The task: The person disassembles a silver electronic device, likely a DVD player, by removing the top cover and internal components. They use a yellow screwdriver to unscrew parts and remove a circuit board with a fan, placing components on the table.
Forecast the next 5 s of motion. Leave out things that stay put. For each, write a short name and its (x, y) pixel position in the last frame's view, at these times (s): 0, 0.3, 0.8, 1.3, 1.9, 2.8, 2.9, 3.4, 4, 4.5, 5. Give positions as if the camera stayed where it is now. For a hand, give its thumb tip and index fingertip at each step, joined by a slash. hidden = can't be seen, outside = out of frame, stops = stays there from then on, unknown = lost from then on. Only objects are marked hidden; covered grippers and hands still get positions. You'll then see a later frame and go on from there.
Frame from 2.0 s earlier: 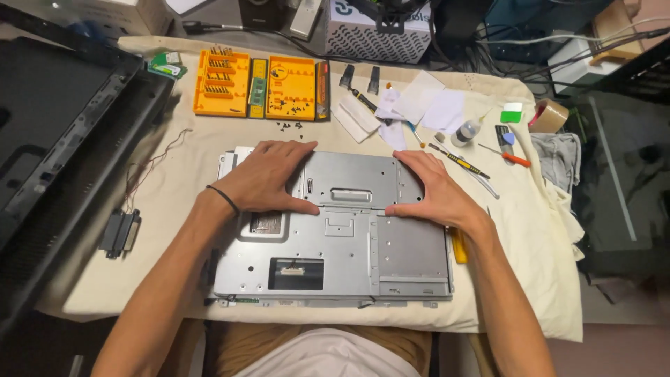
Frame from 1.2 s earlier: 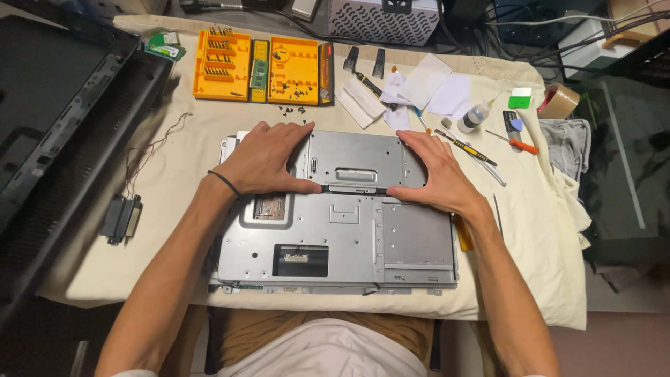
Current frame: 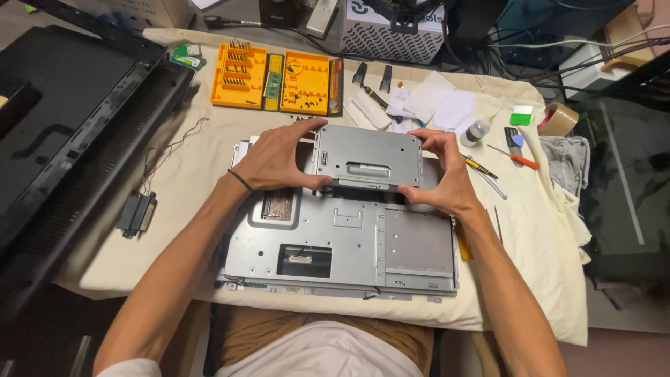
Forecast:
hard drive in metal caddy: (368, 157) (379, 155) (405, 177) (417, 182) (414, 180) (412, 181) (412, 180) (410, 182) (411, 180) (420, 181) (406, 196)
left hand: (331, 183)/(325, 122) (340, 178)/(332, 120) (362, 144)/(338, 142) (364, 120)/(362, 160) (364, 186)/(370, 170) (361, 186)/(368, 166) (361, 189)/(367, 167) (361, 186)/(363, 168) (357, 183)/(366, 168) (338, 156)/(346, 141) (352, 183)/(354, 162)
right hand: (397, 191)/(428, 149) (416, 170)/(447, 133) (483, 176)/(446, 175) (451, 196)/(447, 206) (446, 186)/(440, 196) (441, 184)/(437, 192) (442, 183)/(436, 191) (441, 186)/(437, 192) (441, 185)/(436, 191) (452, 187)/(446, 194) (449, 196)/(437, 190)

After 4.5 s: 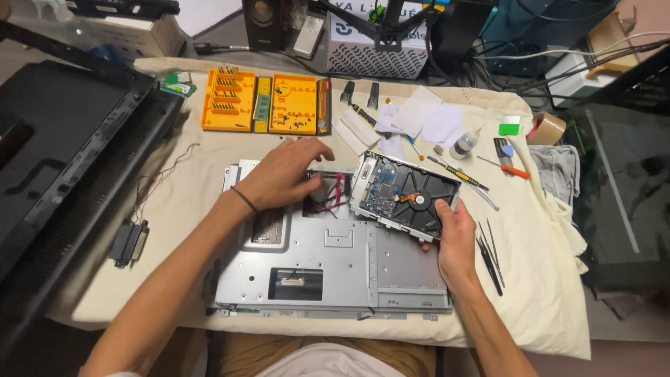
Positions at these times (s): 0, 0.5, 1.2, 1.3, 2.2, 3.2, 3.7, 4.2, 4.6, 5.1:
hard drive in metal caddy: (406, 196) (390, 214) (351, 213) (358, 208) (410, 102) (414, 117) stops
yellow-handled screwdriver: (465, 186) (465, 186) (465, 186) (465, 186) (465, 186) (465, 186) (465, 186) (531, 252) (474, 275) (468, 256)
left hand: (322, 177)/(329, 162) (334, 206)/(338, 183) (304, 197)/(317, 196) (311, 190)/(326, 184) (246, 190)/(249, 188) (328, 209)/(348, 173) (333, 202)/(337, 191) (345, 297)/(351, 232) (346, 312)/(353, 263) (359, 309)/(371, 264)
right hand: (438, 201)/(433, 207) (434, 211)/(422, 206) (369, 281)/(386, 176) (365, 254)/(374, 174) (393, 118)/(423, 112) (434, 243)/(442, 238) (453, 259)/(463, 246) (497, 248)/(513, 243) (469, 284)/(475, 280) (440, 264)/(447, 253)

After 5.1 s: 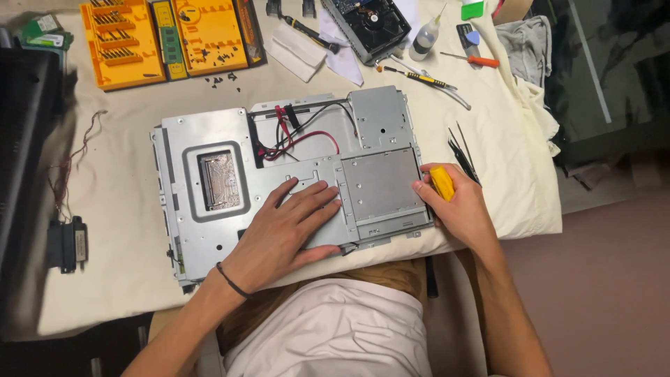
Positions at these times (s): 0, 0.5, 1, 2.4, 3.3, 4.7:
silver optical drive: (383, 193) (383, 193) (387, 192) (414, 199) (436, 170) (431, 175)
yellow-handled screwdriver: (442, 183) (456, 168) (442, 173) (453, 178) (490, 174) (495, 172)
left hand: (339, 250)/(344, 202) (342, 250)/(349, 202) (342, 250)/(349, 200) (356, 224)/(346, 178) (374, 211)/(356, 214) (387, 210)/(374, 225)
right hand: (416, 186)/(422, 172) (431, 179)/(428, 173) (419, 188)/(427, 188) (454, 187)/(451, 154) (454, 173)/(466, 166) (470, 165)/(479, 134)

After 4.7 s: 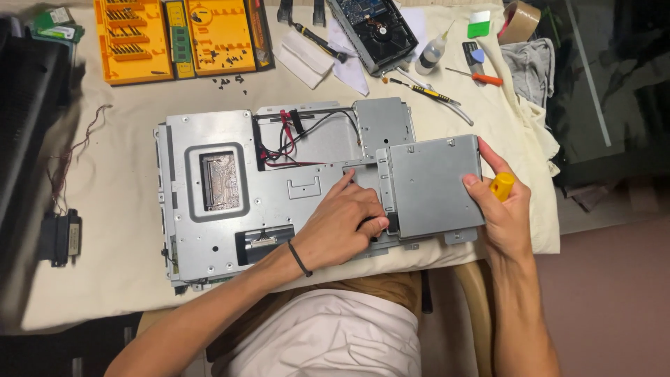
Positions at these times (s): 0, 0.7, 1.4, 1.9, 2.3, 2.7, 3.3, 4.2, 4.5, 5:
silver optical drive: (433, 188) (481, 172) (320, 150) (315, 35) (295, 20) (288, 20) stops
yellow-handled screwdriver: (501, 187) (552, 190) (396, 143) (388, 41) (346, 18) (359, 6) (377, 114) (423, 245) (478, 254) (515, 271)
left hand: (388, 221)/(374, 234) (370, 200)/(365, 176) (266, 171)/(263, 157) (284, 37)/(264, 27) (270, 21)/(247, 22) (262, 30)/(248, 19) (218, 185)/(206, 153) (242, 282)/(217, 241) outside/(198, 257) (50, 327)/(218, 220)
right hand: (472, 180)/(483, 151) (527, 171)/(540, 147) (362, 154)/(362, 113) (356, 46)/(357, 27) (323, 34)/(331, 13) (334, 14)/(337, 3) (365, 119)/(358, 89) (422, 237)/(377, 217) (525, 226)/(413, 206) (576, 236)/(440, 220)

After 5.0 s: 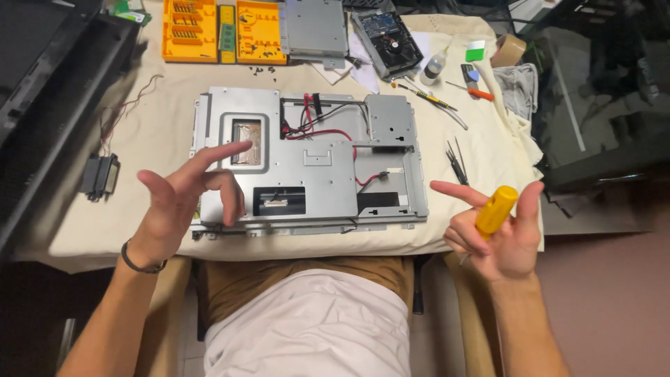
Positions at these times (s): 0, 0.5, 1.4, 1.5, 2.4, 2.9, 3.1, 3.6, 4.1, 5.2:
yellow-handled screwdriver: (494, 213) (448, 145) (423, 145) stops
silver metal device chassis: (310, 160) (310, 160) (317, 159) (314, 150) (317, 105) (314, 83) (314, 77) (324, 69) (327, 68) (323, 24)
left hand: (124, 179)/(250, 150) (283, 234)/(284, 214) (292, 225)/(280, 194) (289, 214)/(279, 174) (262, 132)/(217, 78) (159, 110)/(154, 85) (148, 91)/(156, 84) (139, 80)/(162, 64) (145, 61)/(159, 28) (143, 33)/(165, 41)
right hand: (544, 187)/(434, 183) (439, 155)/(453, 134) (447, 171)/(439, 152) (440, 169)/(437, 147) (451, 115)/(439, 112) (458, 105)/(446, 101) (459, 97)/(450, 94) (458, 98)/(451, 88) (444, 104)/(442, 92) (446, 56)/(450, 44)

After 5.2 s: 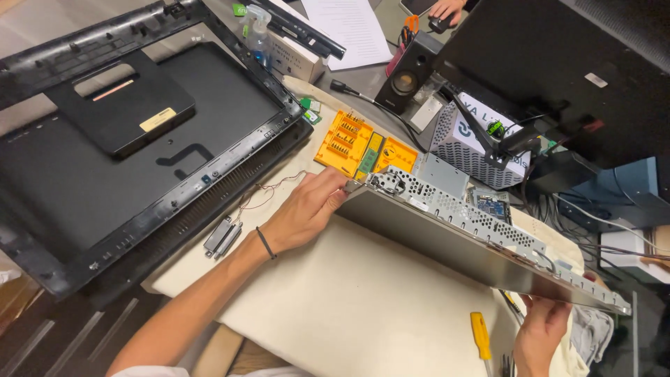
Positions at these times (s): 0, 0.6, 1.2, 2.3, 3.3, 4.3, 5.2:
yellow-handled screwdriver: (482, 339) (482, 339) (482, 339) (482, 339) (482, 339) (518, 368) outside
silver metal device chassis: (471, 239) (472, 236) (419, 299) (393, 317) (393, 317) (393, 317) (380, 307)
left hand: (343, 194)/(348, 193) (346, 200)/(352, 188) (321, 262)/(328, 245) (288, 269)/(310, 270) (246, 248)/(270, 258) outside/(428, 364) outside/(396, 362)
right hand: (549, 294)/(556, 282) (548, 297)/(554, 284) outside/(530, 372) (480, 364)/(473, 350) (489, 360)/outside outside outside

